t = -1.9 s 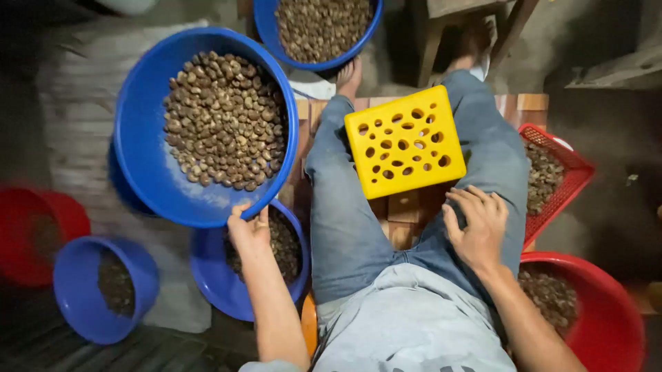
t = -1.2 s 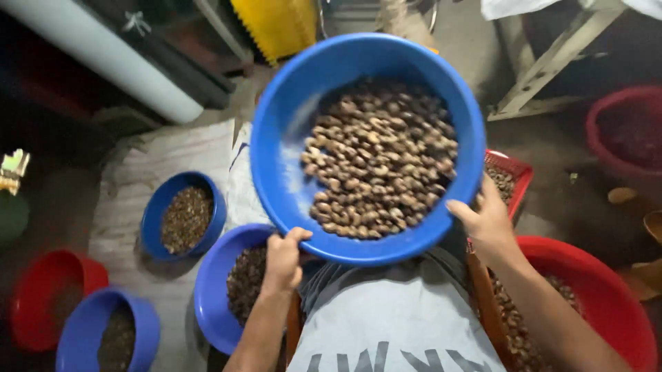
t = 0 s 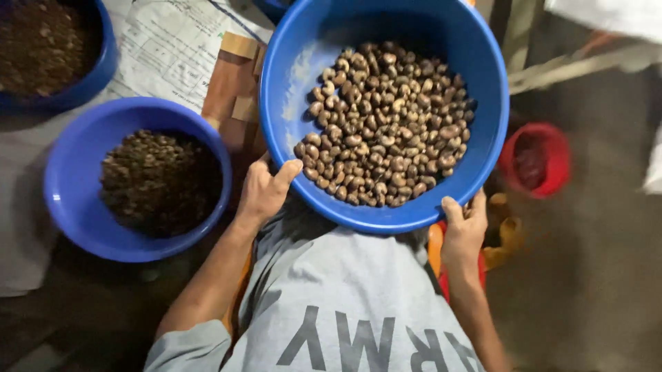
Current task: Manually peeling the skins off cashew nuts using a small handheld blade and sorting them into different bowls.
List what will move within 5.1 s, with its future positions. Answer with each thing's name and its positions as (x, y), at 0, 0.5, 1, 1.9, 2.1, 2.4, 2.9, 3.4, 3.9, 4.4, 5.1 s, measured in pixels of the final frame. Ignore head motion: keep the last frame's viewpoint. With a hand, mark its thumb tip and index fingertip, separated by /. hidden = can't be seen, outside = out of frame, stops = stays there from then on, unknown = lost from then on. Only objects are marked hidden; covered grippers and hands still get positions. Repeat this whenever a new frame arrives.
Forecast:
large blue basin of cashews: (384, 105) (361, 102) (374, 89) (400, 117) (387, 116) (384, 104) (391, 111) stops
left hand: (307, 159)/(295, 172) (276, 166)/(281, 174) (285, 169)/(273, 184) (308, 123)/(309, 81) (363, 126)/(371, 123) (357, 129)/(376, 115) (355, 130)/(360, 116) (348, 82)/(360, 78) (345, 93)/(344, 95) (346, 127)/(358, 107) (337, 128)/(352, 108)
right hand: (448, 197)/(475, 176) (447, 196)/(471, 165) (439, 195)/(472, 166) (432, 198)/(474, 170) (431, 197)/(474, 165) (437, 187)/(487, 151) (396, 88)/(401, 80) (375, 114)/(377, 95) (415, 91)/(419, 75) (397, 87)/(404, 75) (405, 80)/(406, 65)

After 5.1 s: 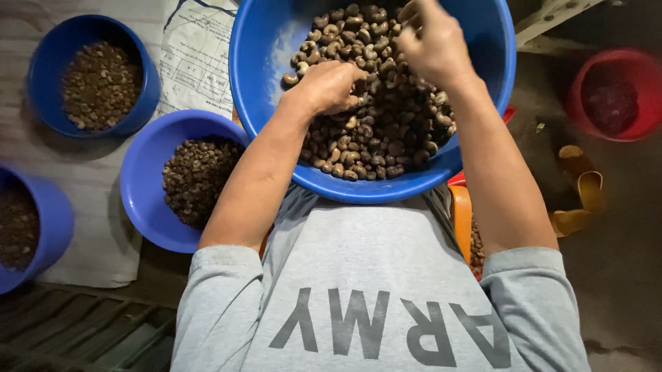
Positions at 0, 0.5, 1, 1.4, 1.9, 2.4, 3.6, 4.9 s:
left hand: (348, 104)/(362, 80) (351, 47)/(351, 51) (343, 6)/(339, 37) (338, 94)/(312, 93) (352, 64)/(348, 70) (344, 26)/(341, 52) (332, 87)/(320, 83) (335, 60)/(328, 44)
right hand: (409, 34)/(407, 17) (380, 88)/(382, 58) (380, 110)/(381, 102) (402, 42)/(399, 46) (401, 59)/(406, 50) (368, 75)/(363, 59) (414, 1)/(400, 8) outside/(403, 2)

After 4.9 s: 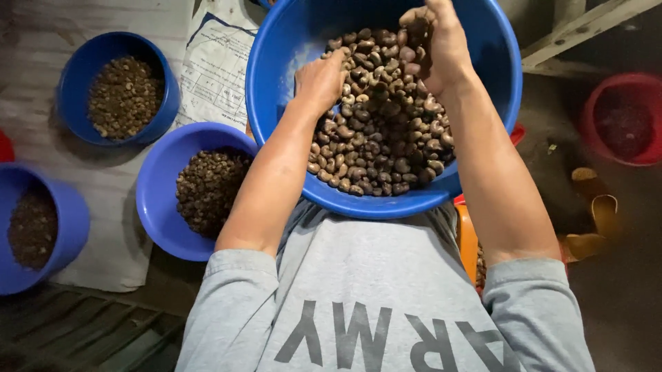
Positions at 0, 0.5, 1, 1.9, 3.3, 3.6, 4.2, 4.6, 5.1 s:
large blue basin of cashews: (384, 86) (384, 86) (384, 86) (384, 86) (384, 86) (384, 86) (341, 84) (300, 105) (290, 150)
handful of cashew nuts: (419, 43) (395, 74) (388, 81) (423, 41) hidden hidden hidden hidden hidden
left hand: (344, 74)/(338, 59) (354, 60)/(345, 42) (383, 82)/(395, 42) (371, 39)/(377, 25) unknown
right hand: outside/(407, 20) (402, 26)/(381, 63) (390, 30)/(358, 67) (418, 7)/(407, 26) (505, 217)/(515, 217) (521, 199)/(538, 195) (463, 50)/(454, 47) (452, 30)/(450, 28) outside/(452, 7)

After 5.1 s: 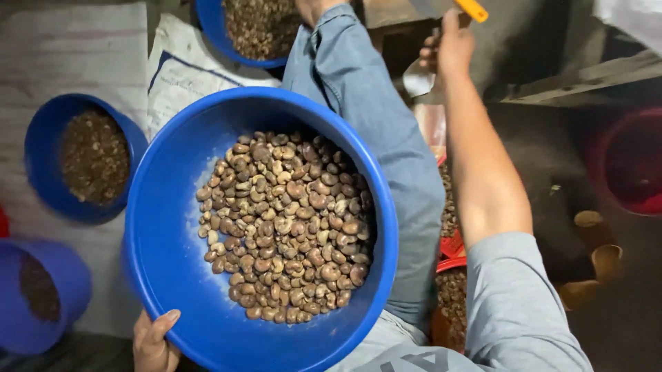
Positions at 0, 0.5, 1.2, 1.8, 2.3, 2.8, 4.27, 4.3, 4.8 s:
large blue basin of cashews: (261, 229) (276, 219) (366, 201) (361, 174) (339, 183) stops
small dark peeling blade: (426, 7) (464, 10) (374, 268) outside outside outside hidden outside outside
left hand: (173, 320)/(172, 289) (184, 300)/(187, 276) (233, 280)/(227, 276) (224, 281)/(212, 244) (324, 239)/(325, 222) (277, 194)/(279, 179) (310, 277)/(318, 266) (308, 276)/(314, 264) (304, 275)/(308, 261)
right hand: (448, 17)/(437, 35) (473, 19)/(462, 28) (578, 142)/(550, 142) (528, 265)/(513, 248) (361, 264)/(362, 265) (354, 230)/(349, 213) (323, 253)/(322, 208) (322, 255)/(321, 210) (323, 240)/(314, 210)

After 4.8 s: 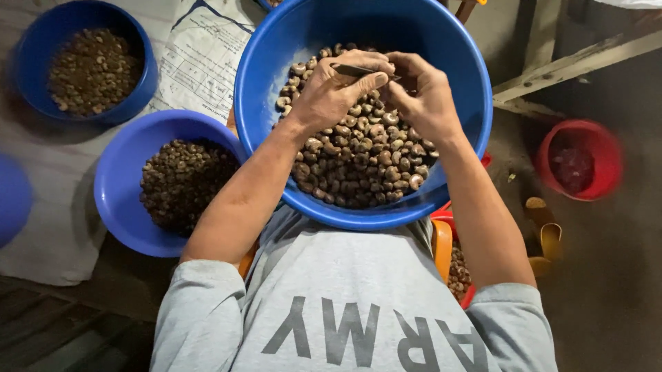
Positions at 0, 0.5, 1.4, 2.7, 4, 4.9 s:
small dark peeling blade: (356, 70) (359, 71) (333, 47) (339, 70) (340, 65) (342, 62)
left hand: (383, 80)/(391, 68) (386, 78)/(395, 66) (361, 57)/(366, 49) (367, 75)/(377, 62) (364, 75)/(373, 59) (364, 68)/(372, 55)
right hand: (383, 88)/(383, 61) (395, 82)/(402, 60) (479, 228)/(488, 226) (372, 77)/(365, 65) (387, 65)/(381, 55) (376, 78)/(379, 59)

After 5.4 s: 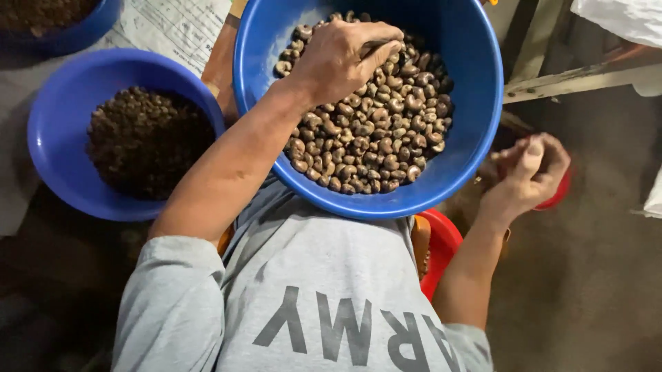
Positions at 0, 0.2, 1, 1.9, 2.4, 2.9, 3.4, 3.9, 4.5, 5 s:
small dark peeling blade: (376, 44) (376, 43) (377, 52) (365, 31) (366, 29) (368, 35) (365, 35) (363, 33) (383, 33) (405, 23)
single cashew nut: hidden hidden hidden (406, 44) (405, 49) (410, 49) (412, 53) (406, 55) (414, 53) (440, 35)
left hand: (396, 47)/(402, 36) (394, 46)/(400, 37) (393, 58)/(400, 46) (399, 45)/(409, 33) (403, 44)/(412, 37) (402, 51)/(412, 41) (401, 52)/(412, 41) (397, 49)/(407, 40) (411, 49)/(421, 39) (440, 37)/(448, 24)
right hand: (529, 146)/(533, 138) (467, 192)/(470, 193) (445, 104)/(450, 85) (407, 53)/(403, 31) (396, 62)/(409, 38) (396, 64)/(412, 43) (393, 63)/(415, 51) (388, 65)/(414, 55) (403, 62)/(409, 63) (437, 42)/(430, 26)

